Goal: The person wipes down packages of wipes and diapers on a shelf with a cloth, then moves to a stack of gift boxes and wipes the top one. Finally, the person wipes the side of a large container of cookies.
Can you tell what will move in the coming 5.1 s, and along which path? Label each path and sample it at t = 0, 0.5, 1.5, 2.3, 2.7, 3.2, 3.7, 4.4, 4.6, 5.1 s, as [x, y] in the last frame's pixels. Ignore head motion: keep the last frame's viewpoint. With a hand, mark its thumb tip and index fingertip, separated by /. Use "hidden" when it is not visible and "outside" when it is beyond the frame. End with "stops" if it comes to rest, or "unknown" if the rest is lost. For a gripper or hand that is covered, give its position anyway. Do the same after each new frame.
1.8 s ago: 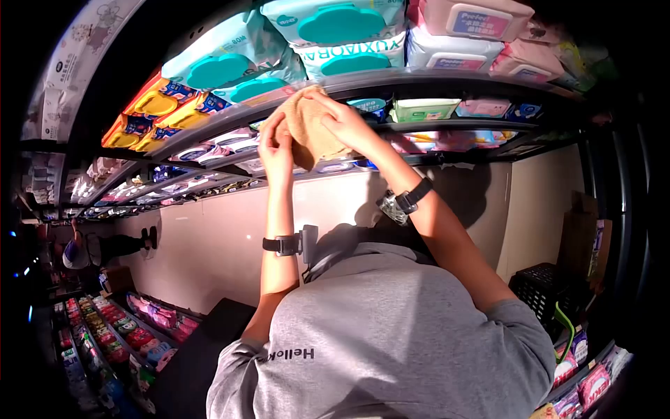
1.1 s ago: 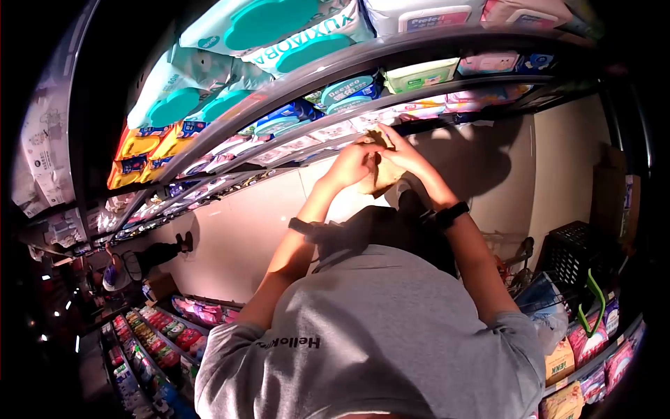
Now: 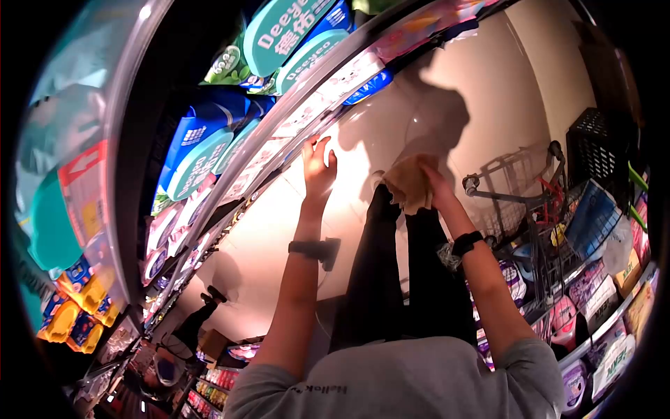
tan cleaning cloth: [409, 182] [377, 114] [463, 117] [443, 61] [429, 50] [456, 97] [416, 145] [391, 105] [346, 135] [344, 138]
pink and blue baby wipes pack: [414, 24] [414, 24] [414, 24] [414, 24] [410, 29] [412, 75] [374, 134] [354, 168] hidden hidden
left hand: [330, 150]/[329, 136] [355, 111]/[348, 95] [351, 104]/[346, 89] [363, 41]/[350, 34] [372, 51]/[365, 35] [368, 81]/[379, 75] [346, 132]/[354, 121] [335, 159]/[346, 150] unknown
right hand: [420, 159]/[411, 161] [376, 117]/[377, 92] [468, 111]/[465, 107] [454, 55]/[457, 24] [445, 41]/[448, 18] [469, 84]/[453, 75] [422, 137]/[408, 116] [399, 95]/[391, 89] [365, 152]/[353, 143] [347, 140]/[356, 137]

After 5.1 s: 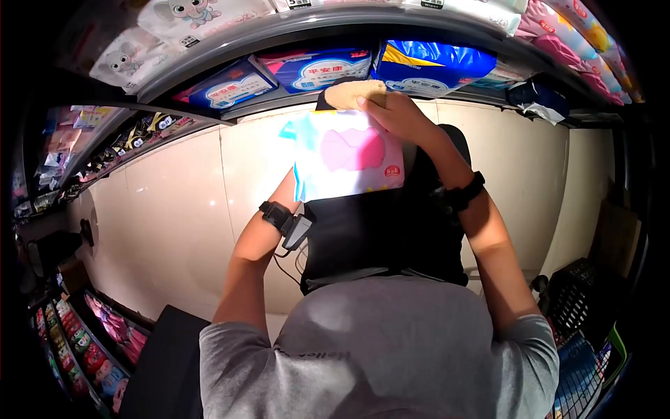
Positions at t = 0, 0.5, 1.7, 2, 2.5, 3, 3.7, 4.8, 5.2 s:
tan cleaning cloth: [356, 95] [340, 111] [362, 98] [289, 127] [358, 122] [369, 101] [403, 121] [423, 137] [417, 179]
pink and blue baby wipes pack: hidden hidden [341, 147] [358, 128] [330, 151] [334, 153] hidden [354, 171] [359, 197]
right hand: [360, 99]/[373, 111] [363, 139]/[352, 109] [384, 127]/[374, 98] [314, 170]/[279, 148] [378, 167]/[360, 140] [382, 96]/[372, 103] [407, 114]/[397, 117] [434, 127]/[415, 126] [417, 170]/[401, 166]

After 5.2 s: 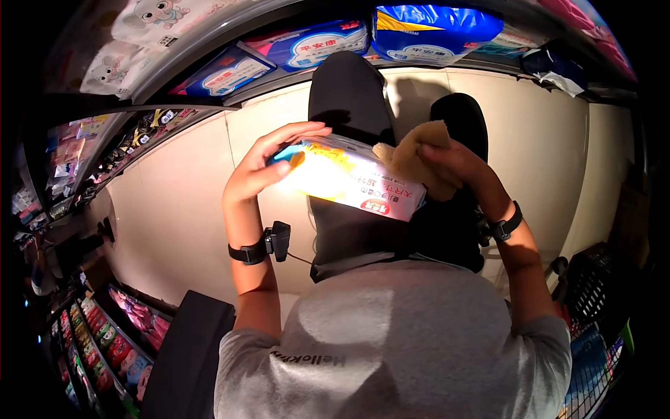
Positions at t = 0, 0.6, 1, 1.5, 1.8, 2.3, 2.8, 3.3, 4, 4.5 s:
tan cleaning cloth: [419, 155] [352, 116] [317, 130] [337, 119] [339, 119] [394, 152] [345, 121] [415, 168] [372, 89] [338, 101]
pink and blue baby wipes pack: [351, 178] [356, 172] [353, 172] [345, 168] [347, 168] [345, 180] [350, 168] [349, 125] [337, 144] [335, 158]
left hand: [280, 154]/[322, 126] [314, 153]/[323, 127] [301, 139]/[307, 119] [293, 184]/[308, 117] [319, 189]/[316, 114] [316, 185]/[319, 145] [319, 181]/[323, 128] [295, 103]/[311, 102] [295, 122]/[310, 119] [299, 113]/[314, 107]
right hand: [418, 146]/[402, 141] [400, 181]/[366, 136] [353, 149]/[328, 116] [347, 128]/[359, 147] [346, 127]/[360, 151] [414, 158]/[408, 160] [353, 126]/[363, 144] [405, 115]/[386, 133] [383, 132]/[365, 96] [323, 146]/[307, 112]

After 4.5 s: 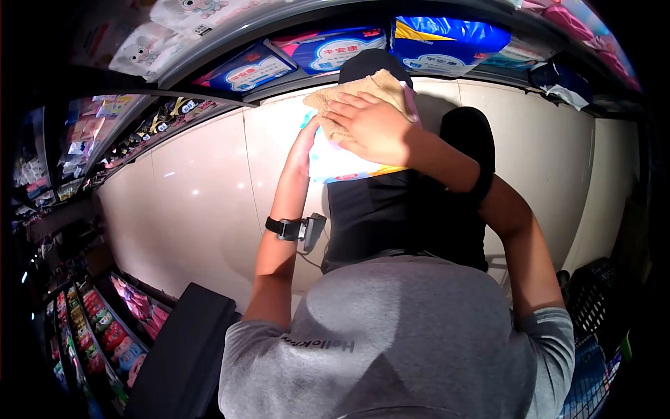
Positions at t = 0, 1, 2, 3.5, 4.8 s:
tan cleaning cloth: [358, 100] [351, 148] [397, 88] [414, 128] [552, 105]
pink and blue baby wipes pack: [351, 155] [377, 109] [370, 128] [372, 122] [512, 67]
left hand: [320, 110]/[334, 106] [335, 108]/[357, 112] [335, 98]/[346, 103] [343, 98]/[352, 101] [426, 111]/[417, 73]
right hand: [342, 140]/[329, 108] [370, 182]/[362, 179] [412, 118]/[396, 88] [426, 143]/[412, 126] [516, 136]/[516, 101]

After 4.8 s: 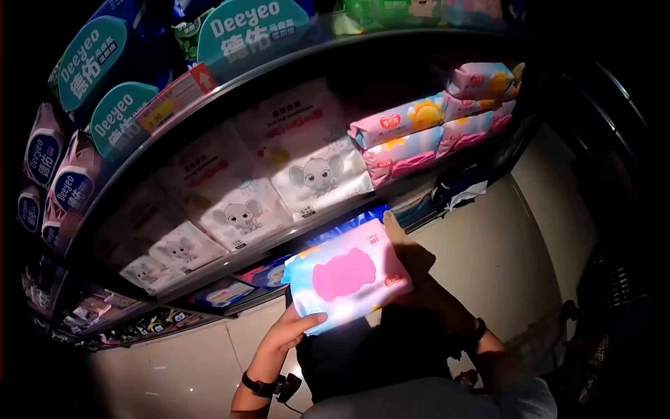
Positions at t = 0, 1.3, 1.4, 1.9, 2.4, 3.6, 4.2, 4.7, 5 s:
tan cleaning cloth: [410, 255] [461, 77] [457, 75] [443, 88] [462, 100] [277, 78] [213, 116] [322, 61] [405, 45]
pink and blue baby wipes pack: [347, 274] [407, 84] [403, 81] [395, 86] [416, 87] stops
left hand: [325, 314]/[321, 286] [385, 96]/[352, 100] [383, 91]/[350, 102] [370, 101]/[352, 103] [371, 131]/[358, 131] [262, 122]/[254, 49] [208, 127]/[186, 97] [309, 80]/[305, 42] [387, 57]/[385, 30]
right hand: [390, 297]/[385, 271] [431, 86]/[444, 75] [428, 83]/[441, 75] [418, 102]/[433, 81] [447, 107]/[452, 93] [292, 107]/[270, 62] [217, 139]/[189, 96] [322, 80]/[305, 42] [389, 57]/[377, 22]

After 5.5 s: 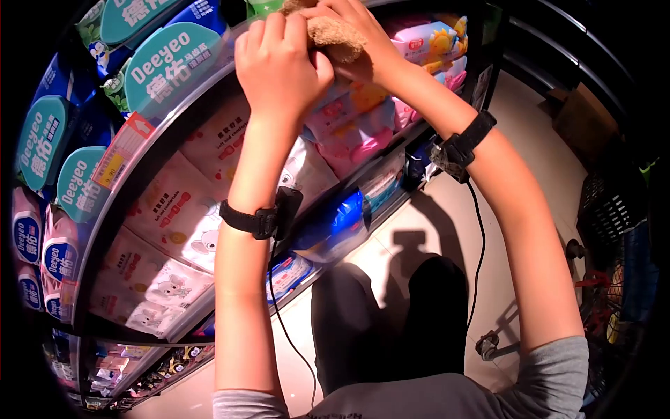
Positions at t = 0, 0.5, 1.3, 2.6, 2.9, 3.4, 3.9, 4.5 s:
tan cleaning cloth: [331, 30] [236, 81] [181, 137] hidden hidden hidden hidden hidden
left hand: [314, 46]/[307, 22] [223, 114]/[202, 79] [169, 152]/[150, 123] unknown
right hand: [309, 29]/[298, 17] [236, 104]/[213, 63] [180, 141]/[157, 115] unknown

